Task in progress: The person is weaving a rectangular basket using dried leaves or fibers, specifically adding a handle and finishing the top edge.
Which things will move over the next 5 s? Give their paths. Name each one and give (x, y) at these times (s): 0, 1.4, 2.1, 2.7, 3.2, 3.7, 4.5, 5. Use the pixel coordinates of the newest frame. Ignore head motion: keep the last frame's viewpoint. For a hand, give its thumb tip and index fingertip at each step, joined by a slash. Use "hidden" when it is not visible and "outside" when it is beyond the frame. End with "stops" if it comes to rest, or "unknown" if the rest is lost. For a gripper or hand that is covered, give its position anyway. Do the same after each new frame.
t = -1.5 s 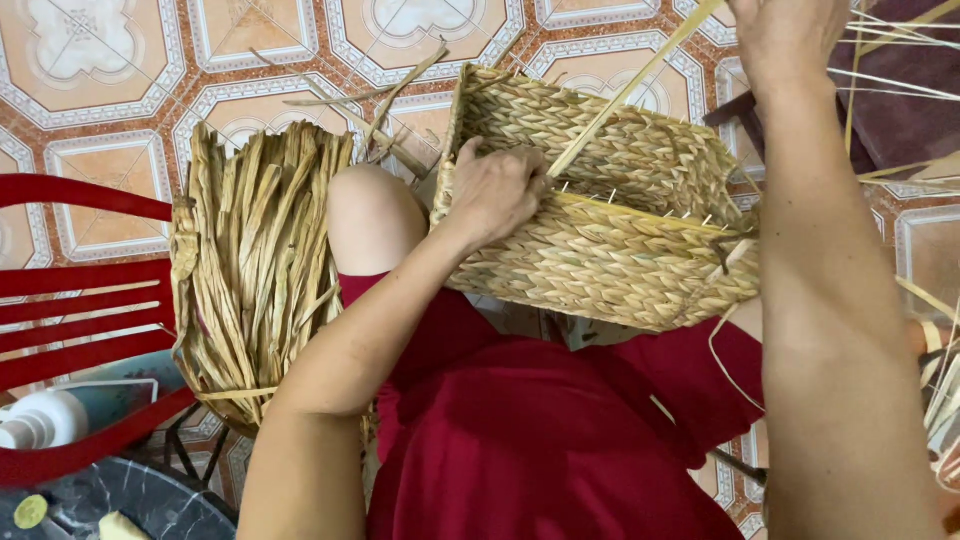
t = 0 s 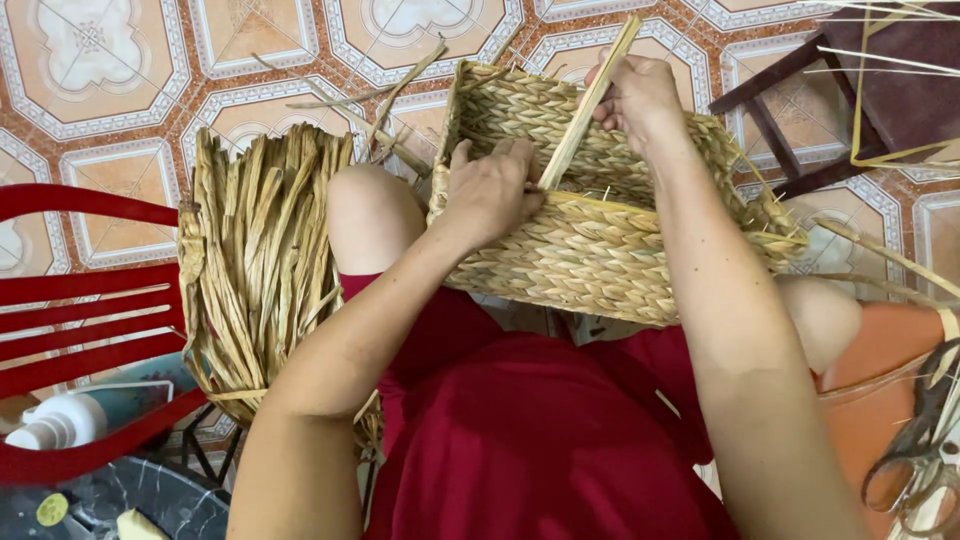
long dried fiber strand: (597, 87) (567, 95) (585, 337) (709, 307) (673, 69) (645, 80) (611, 94) (610, 99)
left hand: (538, 201)/(527, 178) (540, 183)/(531, 178) (538, 180)/(526, 182) (538, 179)/(534, 167) (533, 197)/(540, 189) (552, 173)/(541, 176) (555, 210)/(538, 196) (553, 210)/(538, 188)
right hand: (606, 53)/(593, 81) (562, 147)/(553, 155) (651, 403)/(638, 386) (641, 273)/(635, 263) outside/(731, 4) unknown

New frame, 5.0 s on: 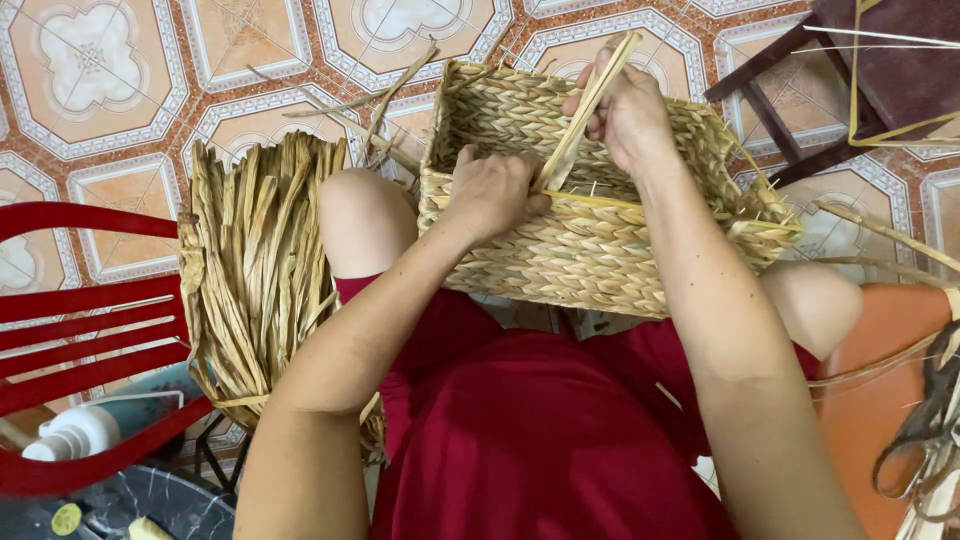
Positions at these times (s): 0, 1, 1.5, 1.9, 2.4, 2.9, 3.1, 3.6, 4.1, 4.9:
long dried fiber strand: (597, 87) (567, 116) (528, 317) (604, 337) (628, 344) (623, 68) (620, 56) (636, 66) (651, 75) (598, 100)
left hand: (546, 203)/(530, 181) (531, 178)/(520, 182) (532, 174)/(522, 184) (536, 179)/(522, 178) (527, 207)/(548, 195) (550, 185)/(541, 180) (550, 181)/(540, 174) (545, 182)/(537, 175) (546, 183)/(539, 177) (546, 203)/(536, 175)
right hand: (607, 47)/(584, 79) (558, 219)/(565, 196) (618, 310)/(602, 299) (578, 253)/(578, 246) (553, 285)/(552, 281) outside (672, 9)/(662, 8) (701, 25)/(675, 11) outside/(756, 10) (600, 88)/(585, 110)

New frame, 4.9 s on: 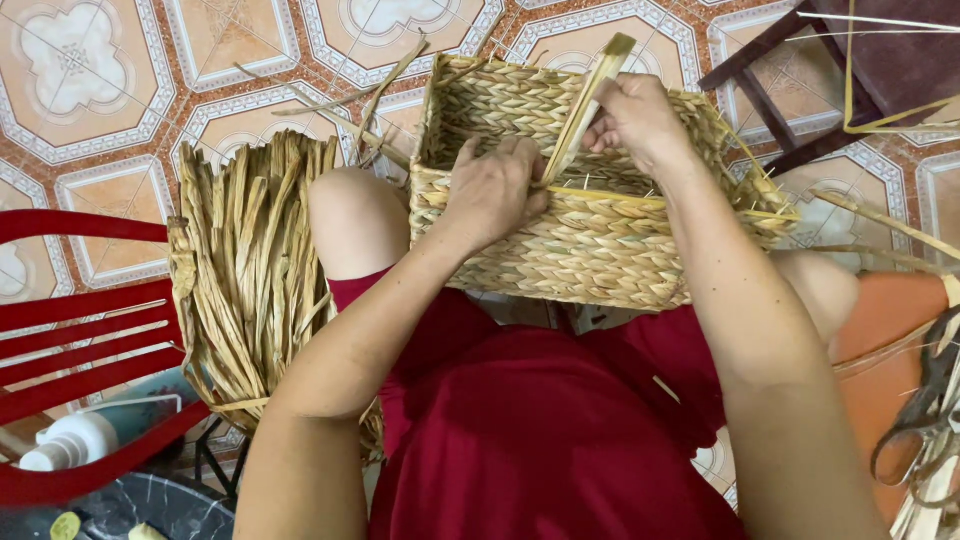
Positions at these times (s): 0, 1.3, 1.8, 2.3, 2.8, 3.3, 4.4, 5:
long dried fiber strand: (593, 93) (560, 135) (557, 134) (558, 122) (569, 109) (581, 114) (629, 342) (637, 78)
left hand: (541, 199)/(531, 171) (539, 171)/(524, 178) (536, 169)/(525, 176) (533, 170)/(523, 172) (536, 205)/(527, 180) (536, 189)/(535, 180) (537, 174)/(527, 169) (537, 199)/(539, 182)
right hand: (594, 80)/(579, 103) (554, 281)/(560, 275) (548, 197)/(560, 188) (556, 153)/(559, 122) (552, 154)/(547, 142) (567, 155)/(559, 148) (575, 237)/(567, 224) (687, 5)/outside

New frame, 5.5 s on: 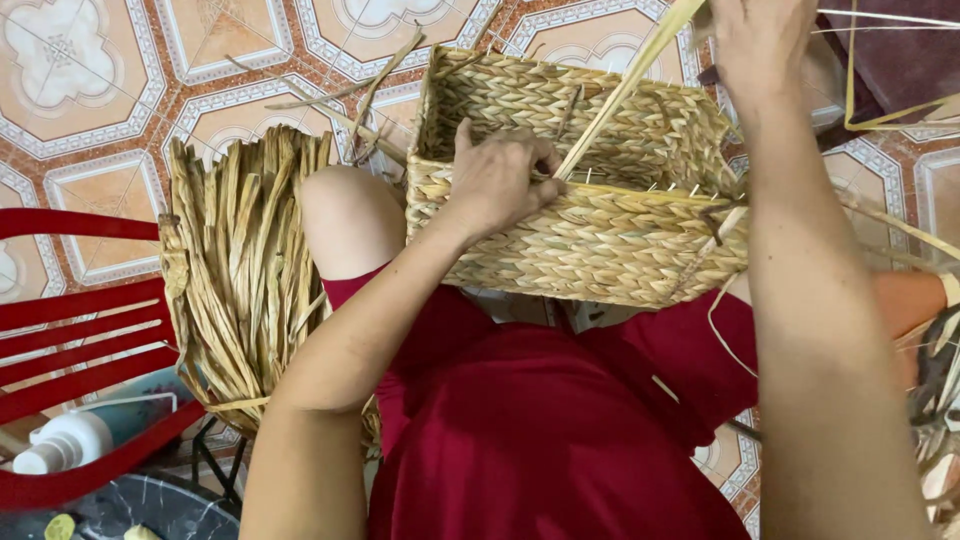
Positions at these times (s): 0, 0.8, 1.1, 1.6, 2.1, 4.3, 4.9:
long dried fiber strand: (638, 67) (611, 110) (605, 111) (597, 117) (578, 145) hidden (601, 97)
left hand: (559, 189)/(549, 174) (563, 199)/(548, 181) (563, 197)/(547, 181) (555, 198)/(548, 164) (546, 172)/(539, 181) (557, 176)/(548, 173) (561, 200)/(551, 177)
right hand: outside (610, 66)/(596, 95) (600, 69)/(591, 92) (583, 90)/(574, 113) (585, 208)/(587, 185) unknown

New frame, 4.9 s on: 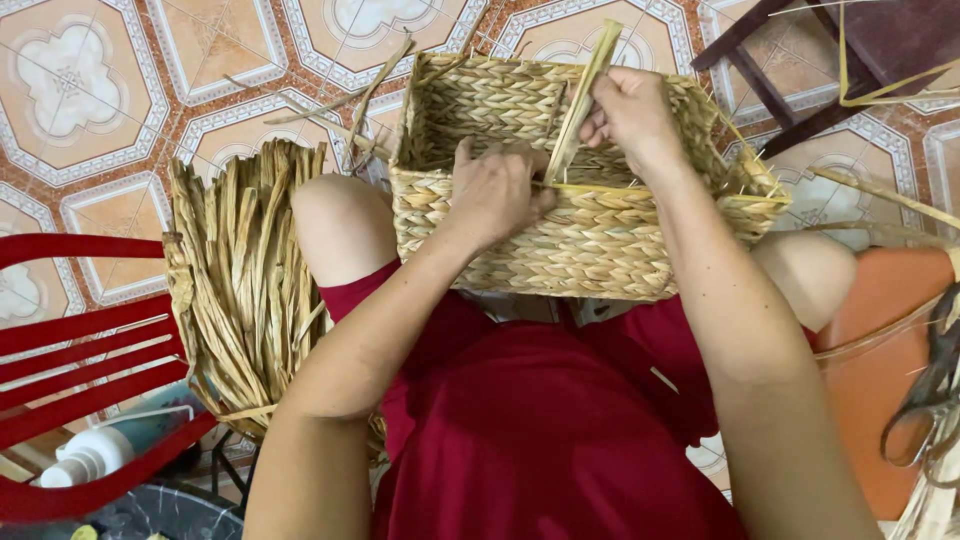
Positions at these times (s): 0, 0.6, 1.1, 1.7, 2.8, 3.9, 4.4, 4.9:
long dried fiber strand: (586, 90) (557, 122) (555, 207) (571, 278) (576, 92) (586, 104) (567, 118) (557, 154)
left hand: (551, 197)/(540, 174) (552, 173)/(535, 173) (546, 174)/(530, 171) (541, 189)/(532, 176) (556, 166)/(546, 168) (557, 195)/(550, 177) (548, 192)/(541, 162) (544, 169)/(539, 177)
right hand: (591, 81)/(574, 98) (567, 137)/(569, 148) (593, 281)/(593, 273) (585, 232)/(573, 224) (599, 32)/outside (601, 69)/(584, 89) (564, 84)/(557, 108) (579, 163)/(587, 149)

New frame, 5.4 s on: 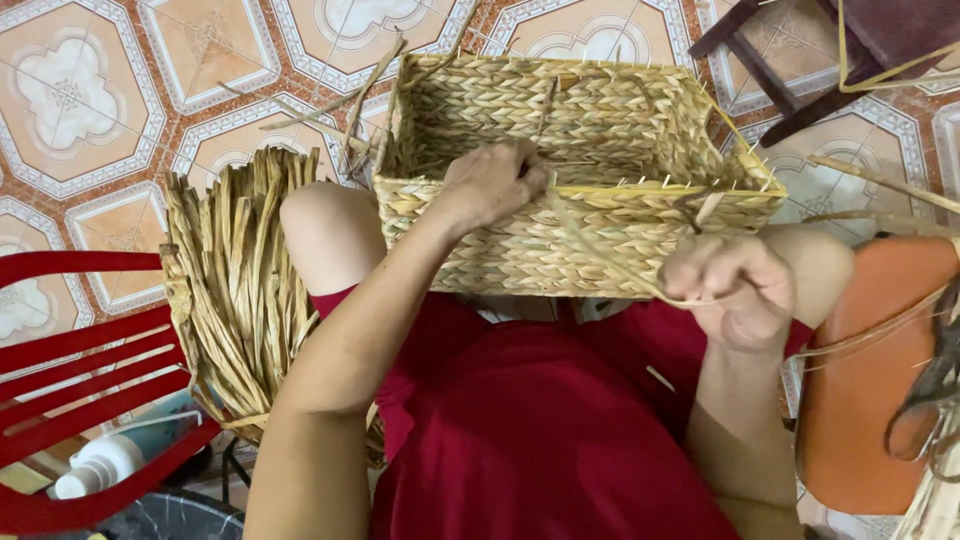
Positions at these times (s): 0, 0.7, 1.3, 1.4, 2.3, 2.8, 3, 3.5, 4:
long dried fiber strand: (622, 267) (681, 276) (565, 76) (569, 70) (584, 121) (576, 125) (575, 126) (563, 144) (570, 237)
left hand: (542, 173)/(529, 175) (550, 210)/(551, 183) (554, 171)/(541, 176) (553, 167)/(544, 173) (563, 198)/(546, 180) (562, 204)/(545, 180) (563, 204)/(543, 179) (549, 193)/(537, 183) (549, 186)/(534, 187)
right hand: (688, 289)/(681, 274) (626, 248)/(615, 241) (571, 42)/outside (581, 52)/(574, 17) (598, 79)/(590, 102) (589, 90)/(583, 104) (586, 94)/(581, 109) (580, 144)/(583, 152) (596, 269)/(593, 262)

